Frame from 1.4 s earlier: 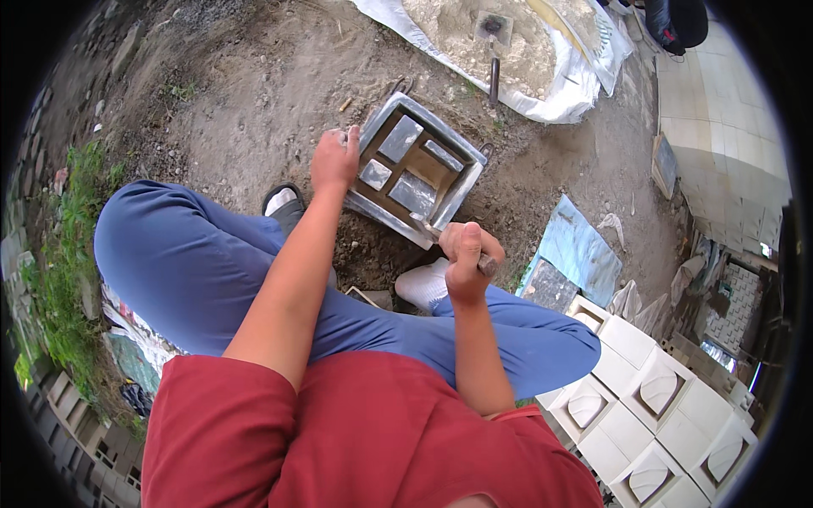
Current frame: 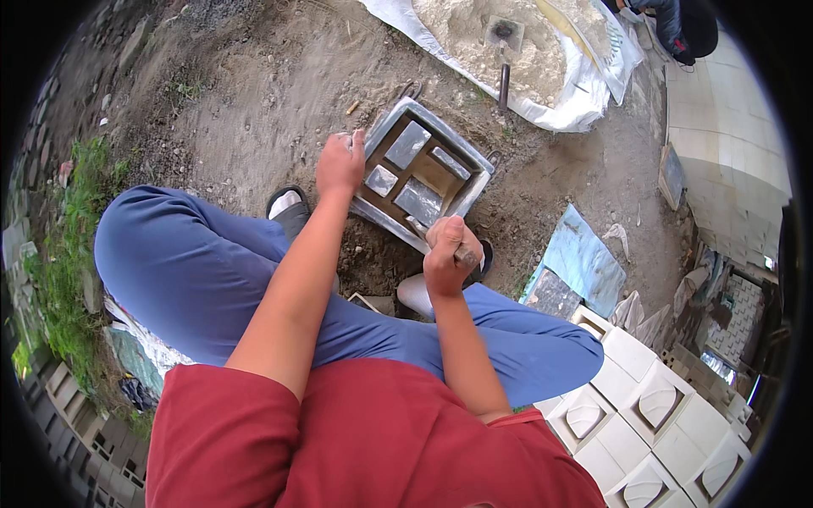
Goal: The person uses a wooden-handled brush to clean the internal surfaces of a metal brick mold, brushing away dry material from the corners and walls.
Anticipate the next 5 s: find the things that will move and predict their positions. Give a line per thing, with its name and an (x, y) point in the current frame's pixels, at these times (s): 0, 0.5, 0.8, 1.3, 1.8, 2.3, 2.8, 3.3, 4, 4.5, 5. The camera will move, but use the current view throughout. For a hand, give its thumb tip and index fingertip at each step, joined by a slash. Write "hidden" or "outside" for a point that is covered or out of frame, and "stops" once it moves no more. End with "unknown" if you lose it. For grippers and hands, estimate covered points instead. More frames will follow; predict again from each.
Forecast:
wooden-handled brush: (440, 239) (448, 241) (436, 231) (425, 228) (426, 226) (426, 227) (414, 217) (417, 223) (451, 232) (440, 238) (428, 235)
right hand: (462, 217)/(443, 248) (472, 214)/(447, 247) (465, 209)/(442, 241) (449, 206)/(424, 233) (447, 204)/(424, 234) (451, 200)/(423, 230) (434, 197)/(414, 224) (438, 196)/(419, 226) (490, 210)/(464, 245) (460, 214)/(439, 245) (447, 215)/(431, 243)

